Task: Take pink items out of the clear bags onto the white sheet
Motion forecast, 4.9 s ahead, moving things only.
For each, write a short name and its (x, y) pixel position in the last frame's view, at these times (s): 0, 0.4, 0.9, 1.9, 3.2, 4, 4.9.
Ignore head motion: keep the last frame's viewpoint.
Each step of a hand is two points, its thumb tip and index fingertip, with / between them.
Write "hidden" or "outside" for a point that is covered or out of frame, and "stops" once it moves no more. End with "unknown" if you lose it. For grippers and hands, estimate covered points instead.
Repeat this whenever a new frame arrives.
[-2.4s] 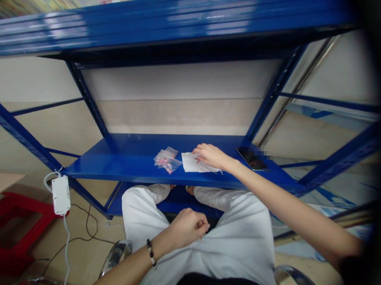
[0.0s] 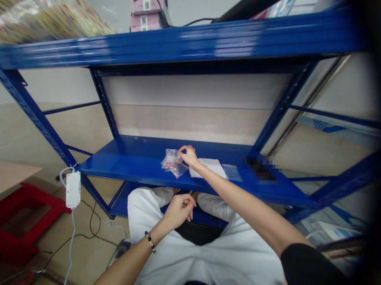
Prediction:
small clear zip bag: (173, 157) (186, 182) (199, 201) (204, 212) (202, 214) (206, 210) (206, 212)
small pink items: hidden (192, 184) (206, 213) (211, 212) hidden (209, 214) (210, 215)
left hand: (195, 202)/(196, 207) (187, 189)/(190, 187) (200, 201)/(198, 210) (202, 208)/(198, 211) (199, 213)/(198, 220) (198, 205)/(198, 207) (204, 208)/(200, 210)
right hand: (180, 154)/(179, 154) (195, 178)/(195, 180) (206, 212)/(209, 212) (210, 206)/(207, 209) (205, 212)/(209, 216) (209, 208)/(206, 200) (215, 201)/(205, 205)

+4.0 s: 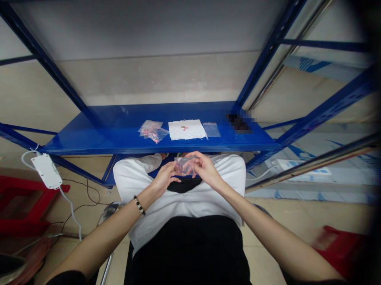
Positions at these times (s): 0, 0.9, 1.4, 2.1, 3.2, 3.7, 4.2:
small clear zip bag: (185, 165) (186, 167) (186, 168) (182, 172) (181, 172) (182, 171) (181, 169)
small pink items: (188, 168) (190, 169) (189, 171) (185, 177) stops
left hand: (178, 162)/(179, 164) (182, 164)/(179, 166) (182, 166)/(181, 167) (182, 170)/(184, 165) (175, 169)/(180, 151) (179, 168)/(178, 149) (179, 168)/(179, 151)
right hand: (188, 163)/(186, 157) (195, 157)/(186, 162) (197, 158)/(185, 162) (191, 165)/(185, 166) (189, 166)/(186, 170) stops

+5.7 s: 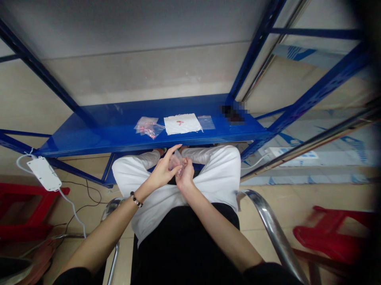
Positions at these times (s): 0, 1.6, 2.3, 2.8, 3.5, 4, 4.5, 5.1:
small clear zip bag: (176, 162) hidden (166, 154) (167, 154) (168, 155) (161, 150) (191, 131) (206, 120)
small pink items: (180, 171) (181, 166) hidden hidden (181, 117) stops
right hand: (187, 156)/(185, 162) (183, 159)/(183, 168) (193, 109)/(196, 115) (185, 97)/(186, 104) (182, 98)/(179, 108) (172, 130)/(173, 127) (198, 123)/(197, 126) (185, 116)/(182, 112)

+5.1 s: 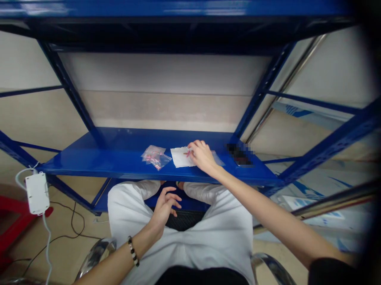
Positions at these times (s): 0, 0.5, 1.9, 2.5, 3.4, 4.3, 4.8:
small clear zip bag: hidden (152, 153) (179, 205) (173, 198) (178, 211) (184, 211) (184, 207)
left hand: (175, 201)/(174, 189) (174, 200)/(173, 187) (182, 195)/(180, 196) (173, 186)/(170, 189) (182, 198)/(180, 197) (192, 212)/(186, 213) (187, 207)/(184, 215)
right hand: (192, 152)/(189, 147) (156, 152)/(154, 151) (186, 197)/(185, 200) (182, 200)/(184, 206) (184, 199)/(183, 202) (184, 205)/(185, 209) (183, 203)/(186, 208)

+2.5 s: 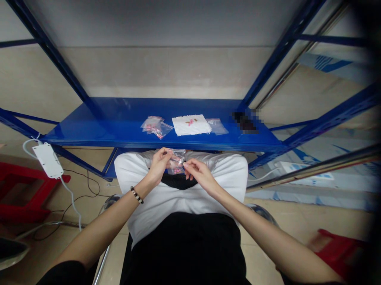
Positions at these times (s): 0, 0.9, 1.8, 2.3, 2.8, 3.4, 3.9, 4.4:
small clear zip bag: (176, 162) (181, 172) (186, 172) (186, 169) (185, 163) (192, 162) (190, 159) (192, 165)
left hand: (176, 151)/(173, 154) (184, 161)/(182, 161) (194, 172)/(188, 174) (189, 169)/(186, 175) (182, 170)/(180, 174) (181, 158)/(183, 158) (183, 159)/(183, 161) (189, 165)/(187, 167)
right hand: (184, 163)/(186, 168) (187, 162)/(186, 165) (186, 167)/(187, 171) (186, 165)/(188, 170) (189, 168)/(189, 162) (193, 160)/(198, 154) (206, 148)/(200, 151) (203, 155)/(194, 160)

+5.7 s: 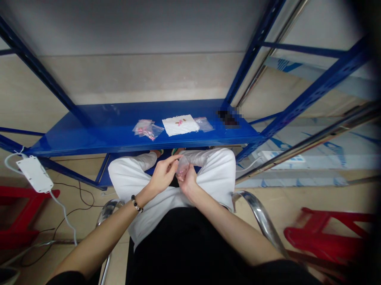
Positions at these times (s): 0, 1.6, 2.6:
left hand: (178, 161)/(183, 158) (181, 171)/(186, 152) (181, 164)/(176, 162)

